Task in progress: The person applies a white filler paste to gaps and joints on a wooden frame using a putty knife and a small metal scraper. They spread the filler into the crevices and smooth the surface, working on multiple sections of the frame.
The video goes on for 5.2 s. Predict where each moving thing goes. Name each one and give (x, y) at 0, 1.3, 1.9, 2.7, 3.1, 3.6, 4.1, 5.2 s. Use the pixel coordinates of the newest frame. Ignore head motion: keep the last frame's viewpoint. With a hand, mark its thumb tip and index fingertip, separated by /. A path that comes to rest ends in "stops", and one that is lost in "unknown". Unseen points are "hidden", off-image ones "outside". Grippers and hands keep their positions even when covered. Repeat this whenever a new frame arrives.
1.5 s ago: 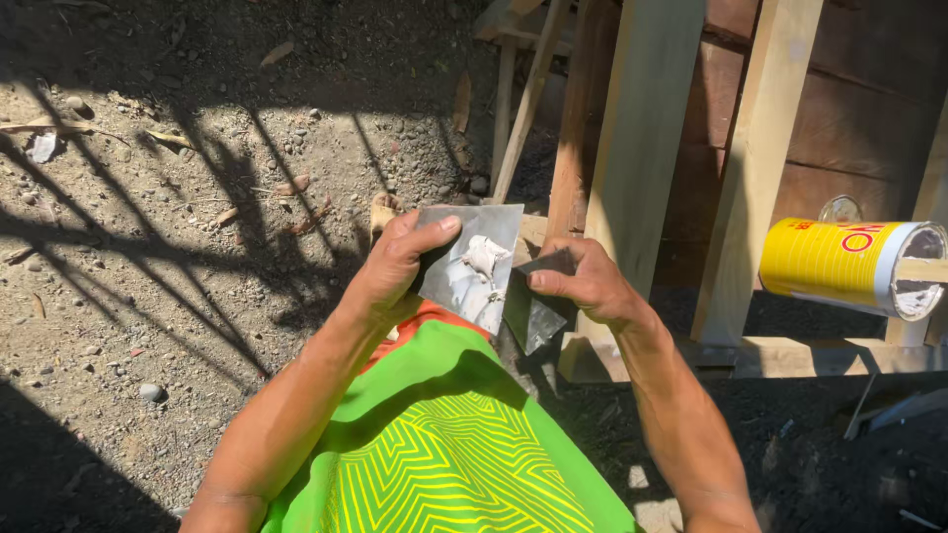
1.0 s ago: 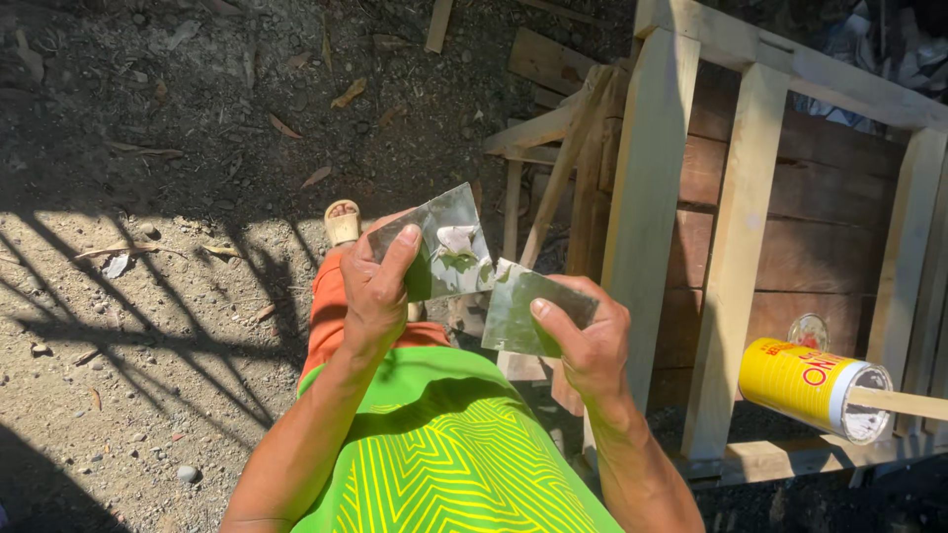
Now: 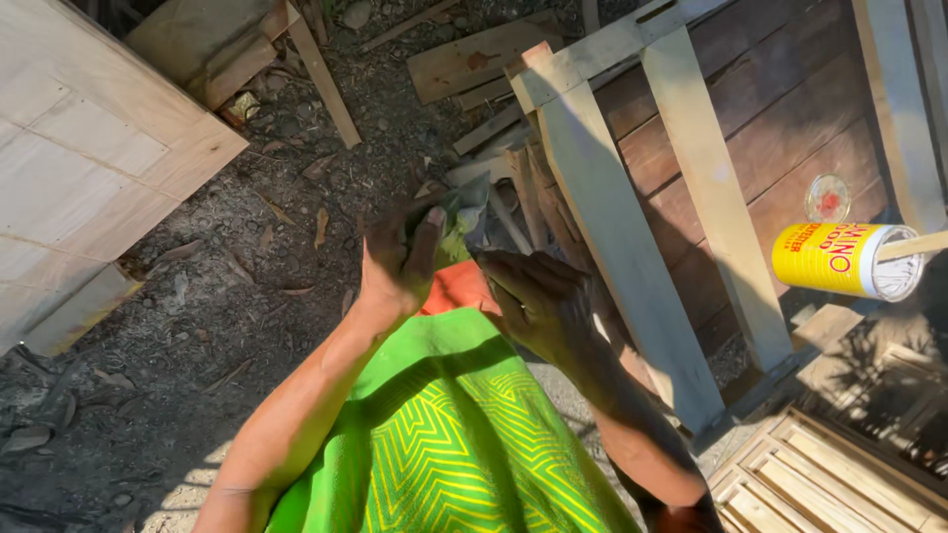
wide metal scraper with a lump of white filler: (452, 225) (422, 25) outside outside (387, 4) (375, 9) outside outside
thin flat metal putty blade: (496, 269) (569, 113) (573, 127) (569, 109) (558, 100) (528, 94) (544, 80) (553, 37)
left hand: (431, 216)/(439, 200) outside outside outside outside outside outside outside
right hand: (488, 282)/(483, 255) (564, 119)/(577, 105) (567, 135)/(581, 121) (561, 117)/(583, 105) (532, 97)/(563, 95) (530, 83)/(553, 83) (537, 68)/(555, 64) (562, 37)/(563, 30)

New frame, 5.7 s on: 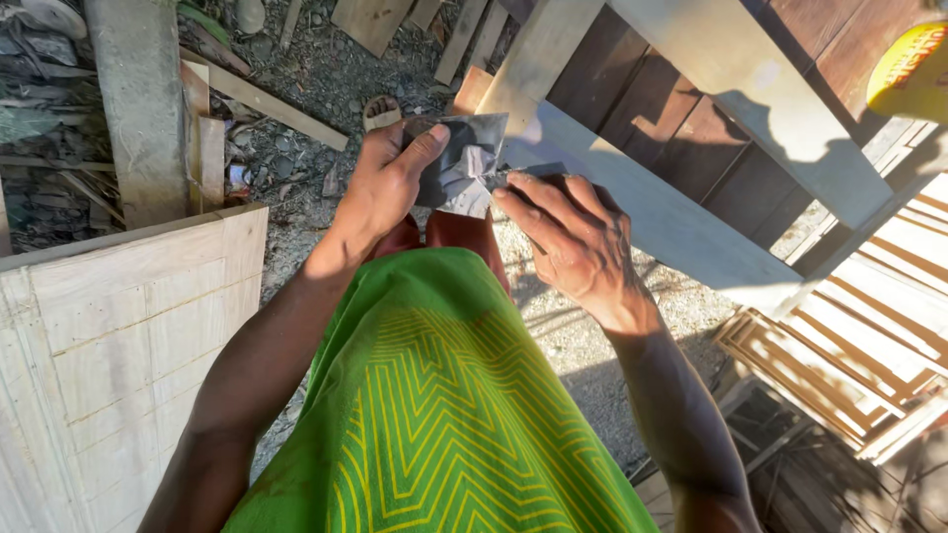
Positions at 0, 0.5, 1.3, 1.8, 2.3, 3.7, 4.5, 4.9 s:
wide metal scraper with a lump of white filler: (455, 163) (456, 129) (352, 201) (356, 205) (358, 206) (622, 100) (466, 33) (431, 9)
thin flat metal putty blade: (530, 176) (525, 212) (529, 151) (545, 136) (551, 125) (712, 119) outside outside
left hand: (441, 133)/(460, 139) (432, 118)/(450, 119) (318, 187)/(327, 181) (323, 192)/(334, 188) (323, 188)/(334, 182) (643, 60)/(623, 60) (452, 2)/(455, 6) outside
right hand: (536, 223)/(502, 194) (545, 238)/(509, 222) (535, 177)/(510, 155) (561, 155)/(521, 138) (552, 160)/(523, 137) (711, 162)/(704, 121) outside outside

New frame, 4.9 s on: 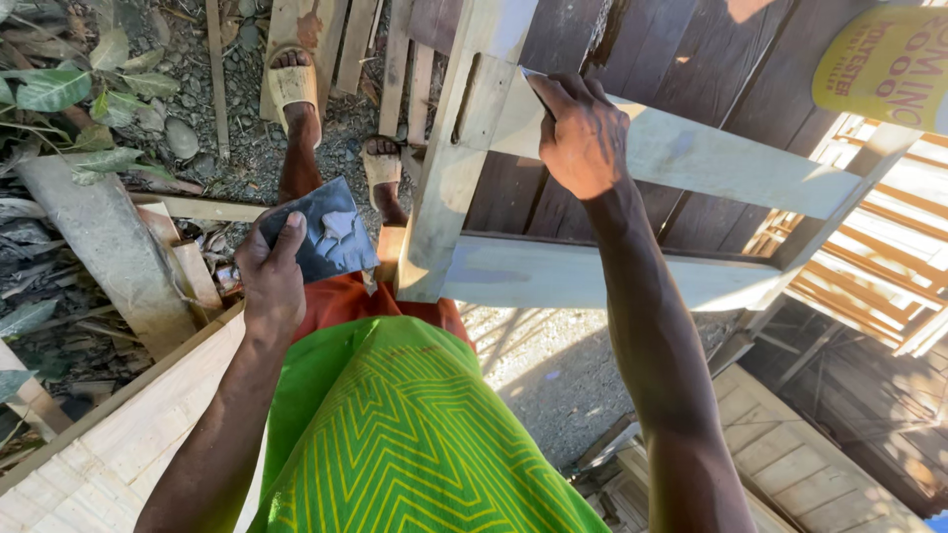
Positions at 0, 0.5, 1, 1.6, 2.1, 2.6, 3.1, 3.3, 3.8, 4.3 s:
wide metal scraper with a lump of white filler: (321, 232) (326, 236) (343, 239) (334, 241) (337, 241) (342, 245) (331, 245) (332, 245) (330, 243) (337, 238)
thin flat metal putty blade: (539, 92) (523, 119) (516, 156) (536, 84) (545, 96) (510, 173) (545, 89) (533, 104) (539, 76) (529, 110)
left hand: (296, 215)/(304, 211) (303, 218)/(313, 220) (320, 226)/(327, 233) (309, 225)/(317, 222) (312, 224)/(319, 220) (316, 230)/(324, 225) (305, 235)/(312, 233) (308, 239)/(315, 235) (304, 231)/(312, 225) (310, 227)/(317, 222)
right hand: (558, 110)/(536, 68) (540, 157)/(519, 109) (524, 195)/(503, 155) (546, 131)/(530, 75) (533, 140)/(520, 92) (516, 199)/(491, 161) (553, 111)/(533, 71) (542, 130)/(519, 93) (552, 122)/(535, 65) (538, 157)/(521, 107)

